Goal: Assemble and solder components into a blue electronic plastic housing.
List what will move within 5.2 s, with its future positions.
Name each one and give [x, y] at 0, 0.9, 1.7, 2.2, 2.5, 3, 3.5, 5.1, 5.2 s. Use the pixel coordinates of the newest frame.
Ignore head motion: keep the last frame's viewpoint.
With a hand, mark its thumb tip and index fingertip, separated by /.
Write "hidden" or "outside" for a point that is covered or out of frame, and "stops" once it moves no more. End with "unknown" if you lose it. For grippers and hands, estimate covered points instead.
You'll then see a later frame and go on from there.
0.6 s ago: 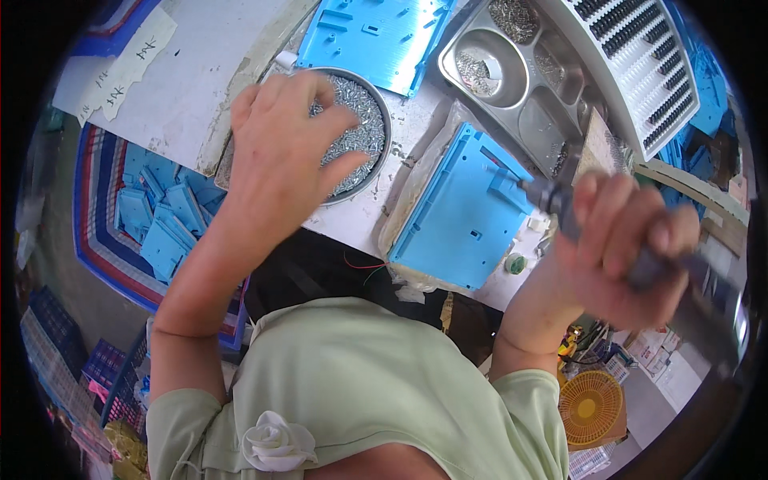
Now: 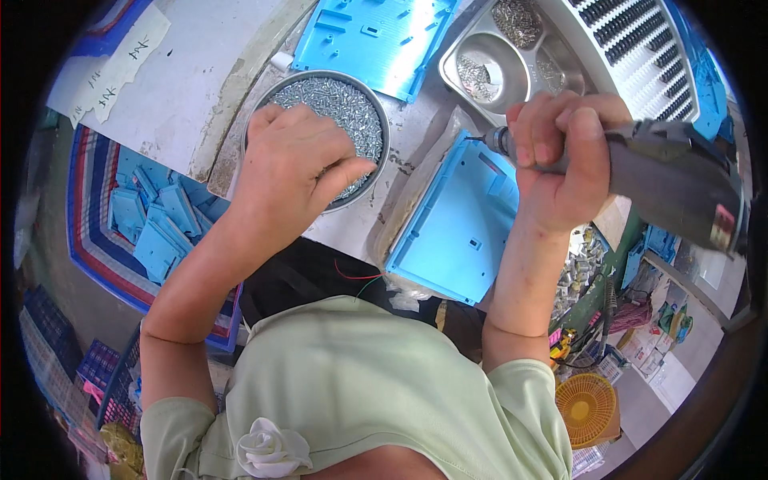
gray electric screwdriver: [618, 166] [595, 340] [552, 335] [547, 415] [514, 404] [594, 402] [616, 311] [591, 341] [598, 346]
left hand: [350, 167]/[335, 163] [407, 219]/[416, 209] [345, 141]/[335, 135] [393, 259]/[401, 257] [348, 219]/[374, 200] [464, 252]/[491, 240] [442, 240]/[473, 226] [444, 261]/[493, 216] [443, 261]/[491, 217]
right hand: [577, 120]/[571, 119] [611, 392]/[586, 312] [482, 325]/[503, 294] [541, 461]/[536, 404] [487, 424]/[482, 368] [585, 416]/[585, 381] [607, 297]/[595, 275] [585, 347]/[576, 298] [592, 355]/[588, 305]

